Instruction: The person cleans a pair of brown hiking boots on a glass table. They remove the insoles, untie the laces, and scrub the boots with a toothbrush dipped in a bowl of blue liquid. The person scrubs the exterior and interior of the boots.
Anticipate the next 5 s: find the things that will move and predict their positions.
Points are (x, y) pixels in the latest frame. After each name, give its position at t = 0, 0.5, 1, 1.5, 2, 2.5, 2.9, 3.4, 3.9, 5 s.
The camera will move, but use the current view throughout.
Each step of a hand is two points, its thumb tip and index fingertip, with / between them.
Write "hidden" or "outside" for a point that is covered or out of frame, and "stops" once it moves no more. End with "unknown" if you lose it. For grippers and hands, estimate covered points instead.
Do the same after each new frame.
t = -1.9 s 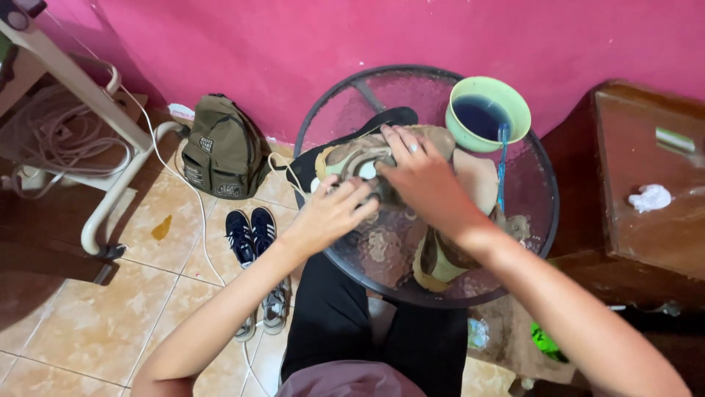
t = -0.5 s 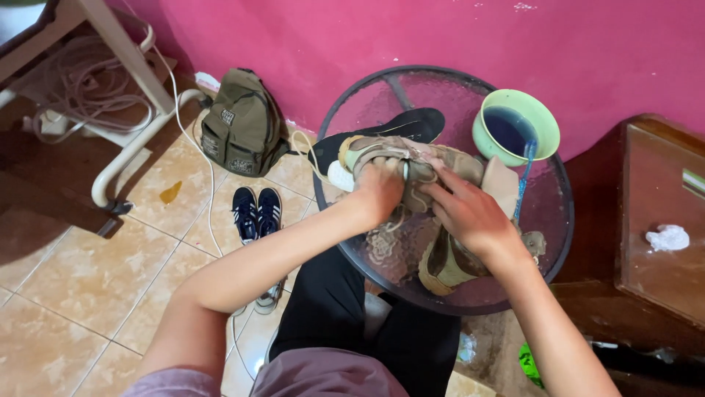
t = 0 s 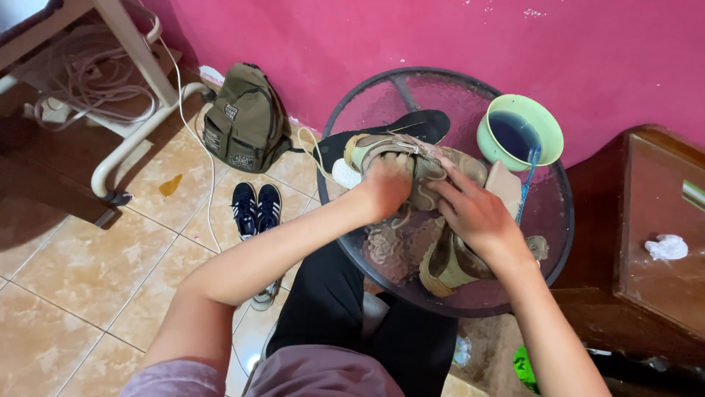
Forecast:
brown hiking boot with laces: (416, 168) (414, 171) (414, 170) (413, 169) (427, 157) (394, 82) (385, 86) stops
brown hiking boot without laces: (457, 256) (457, 256) (457, 256) (457, 256) (457, 256) (493, 235) (489, 230) (488, 232) (487, 235) (435, 207)
white insole: (345, 174) (345, 174) (345, 174) (345, 174) (345, 174) (345, 174) (374, 209) (416, 143) (401, 127) (397, 129)
left hand: (408, 166)/(410, 171) (403, 213)/(393, 203) (394, 218)/(396, 206) (403, 188)/(396, 197) (413, 180)/(401, 175) (404, 88)/(401, 70) (413, 222)/(398, 200) (414, 132)/(429, 119) (425, 151)/(436, 128) (422, 190)/(422, 158)
right hand: (445, 204)/(433, 190) (442, 204)/(433, 193) (438, 206)/(429, 196) (443, 202)/(430, 194) (551, 270)/(577, 239) (475, 276)/(534, 261) (474, 274)/(534, 254) (472, 273)/(529, 252) (465, 277)/(524, 260) (532, 232)/(546, 215)

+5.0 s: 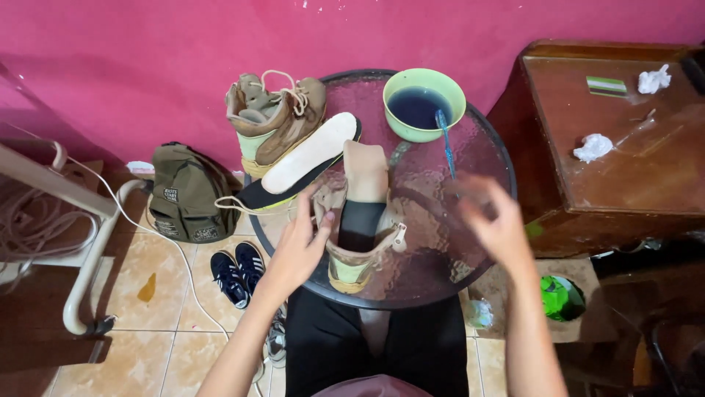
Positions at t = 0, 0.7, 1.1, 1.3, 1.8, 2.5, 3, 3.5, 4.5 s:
brown hiking boot without laces: (358, 218) (376, 210) (379, 215) (368, 213) (385, 213) (374, 201) (380, 192) (381, 192) (387, 192)
blue toothbrush: (446, 143) (461, 125) (458, 121) (454, 120) (448, 119) (466, 132) (401, 228) (389, 238) (383, 235)
left hand: (331, 214)/(323, 182) (389, 260)/(373, 256) (352, 227)/(341, 205) (398, 269)/(325, 222) (349, 219)/(315, 202) (337, 206)/(313, 201) (342, 204)/(310, 204) (342, 201)/(305, 195) (354, 210)/(314, 190)
right hand: (453, 201)/(458, 181) (464, 142)/(474, 134) (465, 126)/(467, 123) (467, 128)/(468, 123) (457, 115)/(461, 111) (483, 147)/(477, 142) (422, 250)/(417, 239) (407, 264)/(403, 258) (402, 273)/(394, 247)

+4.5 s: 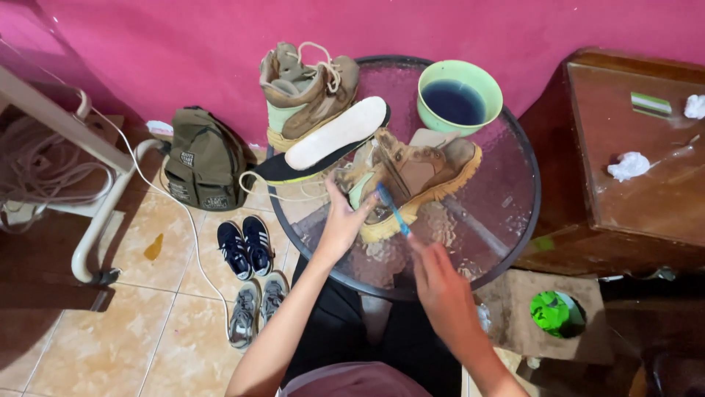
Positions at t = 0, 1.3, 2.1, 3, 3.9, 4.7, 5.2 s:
blue toothbrush: (401, 223) (394, 243) (419, 225) (422, 214) (405, 204) (403, 233) (396, 242)
left hand: (375, 194)/(336, 169) (387, 199)/(353, 155) (387, 197)/(356, 162) (353, 183)/(346, 162) (349, 184)/(343, 159) (347, 189)/(342, 163) (352, 191)/(349, 166)
right hand: (415, 262)/(411, 236) (412, 281)/(403, 254) (436, 260)/(431, 242) (440, 248)/(434, 233) (419, 229)/(415, 217) (425, 268)/(415, 250) (415, 277)/(406, 252)

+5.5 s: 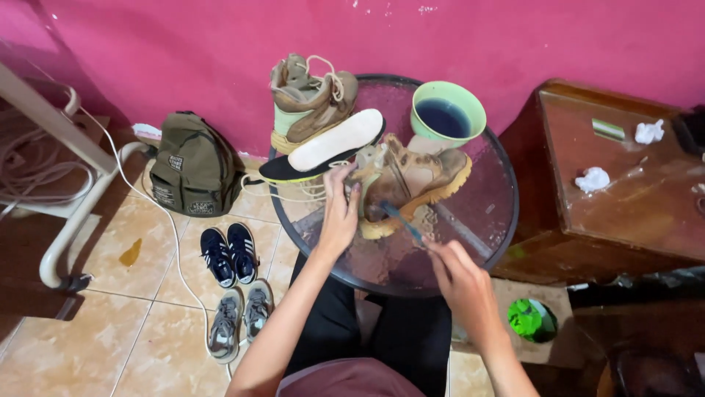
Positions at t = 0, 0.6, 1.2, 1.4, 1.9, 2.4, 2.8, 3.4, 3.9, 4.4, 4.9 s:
brown hiking boot without laces: (407, 183) (404, 183) (408, 180) (408, 179) (406, 178) (404, 178) (405, 179) (405, 182) (399, 182) (391, 176) (391, 174)
blue toothbrush: (412, 230) (408, 218) (398, 219) (396, 225) (389, 217) (410, 228) (452, 211) (440, 199) (489, 137) (481, 122) (480, 153)
left hand: (355, 185)/(356, 165) (354, 184)/(351, 163) (355, 182)/(353, 160) (356, 181)/(353, 161) (357, 182)/(351, 158) (368, 188)/(349, 156) (372, 193)/(346, 157) (367, 191)/(345, 154) (360, 189)/(338, 155) (353, 187)/(330, 154) (350, 184)/(326, 153)
right hand: (427, 266)/(421, 245) (415, 238)/(416, 228) (412, 247)/(409, 238) (410, 257)/(406, 233) (399, 244)/(399, 233) (416, 250)/(414, 241) (457, 229)/(459, 220) (445, 219)/(444, 211) (493, 141)/(494, 139) (483, 121)/(486, 120) (488, 167)/(487, 159)

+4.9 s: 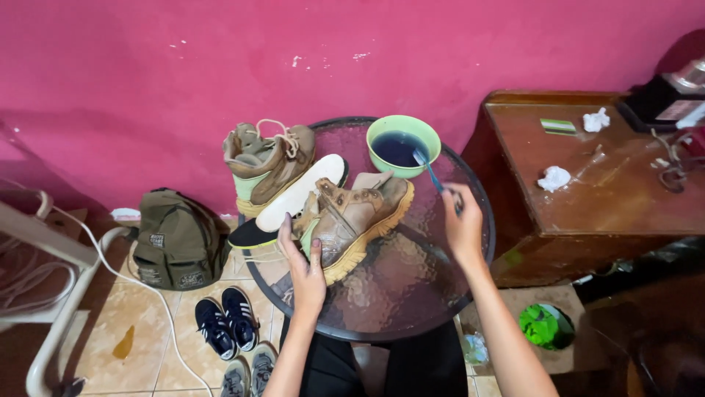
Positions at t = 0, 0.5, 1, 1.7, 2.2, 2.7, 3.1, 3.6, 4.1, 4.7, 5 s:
blue toothbrush: (436, 182) (389, 233) (395, 227) (404, 232) (398, 251) (393, 239) (383, 243) (407, 239) (424, 230) (411, 232) (401, 233)
right hand: (447, 194)/(445, 186) (402, 249)/(395, 236) (403, 246)/(401, 234) (416, 254)/(412, 238) (414, 274)/(415, 251) (403, 259)/(401, 244) (387, 260)/(385, 247) (408, 267)/(411, 258) (434, 257)/(430, 239) (419, 257)/(416, 245) (417, 268)/(413, 249)

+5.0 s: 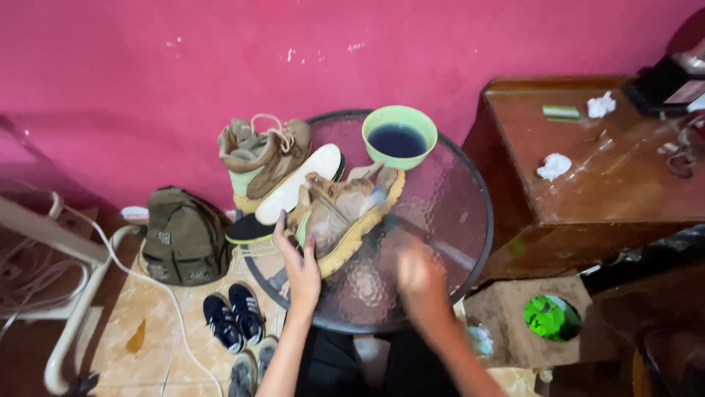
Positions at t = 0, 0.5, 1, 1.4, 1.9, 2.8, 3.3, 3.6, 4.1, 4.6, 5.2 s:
blue toothbrush: (391, 223) (401, 213) (382, 224) (375, 241) (377, 231) (364, 237) (370, 232) (368, 234) (365, 245) (368, 245) (335, 270)
left hand: (307, 236)/(282, 214) (314, 239)/(284, 219) (315, 242)/(284, 217) (313, 244)/(284, 219) (313, 244)/(285, 217) (306, 240)/(283, 215) (313, 244)/(293, 218) (316, 243)/(291, 214) (305, 241)/(283, 216) (296, 241)/(281, 217) (285, 247)/(286, 214)
right hand: (407, 257)/(404, 238) (409, 239)/(407, 225) (392, 247)/(394, 238) (378, 257)/(376, 243) (381, 250)/(379, 238) (380, 263)/(372, 245) (382, 256)/(375, 240) (375, 256)/(371, 247) (379, 273)/(374, 249) (382, 276)/(378, 259) (362, 297)/(344, 277)

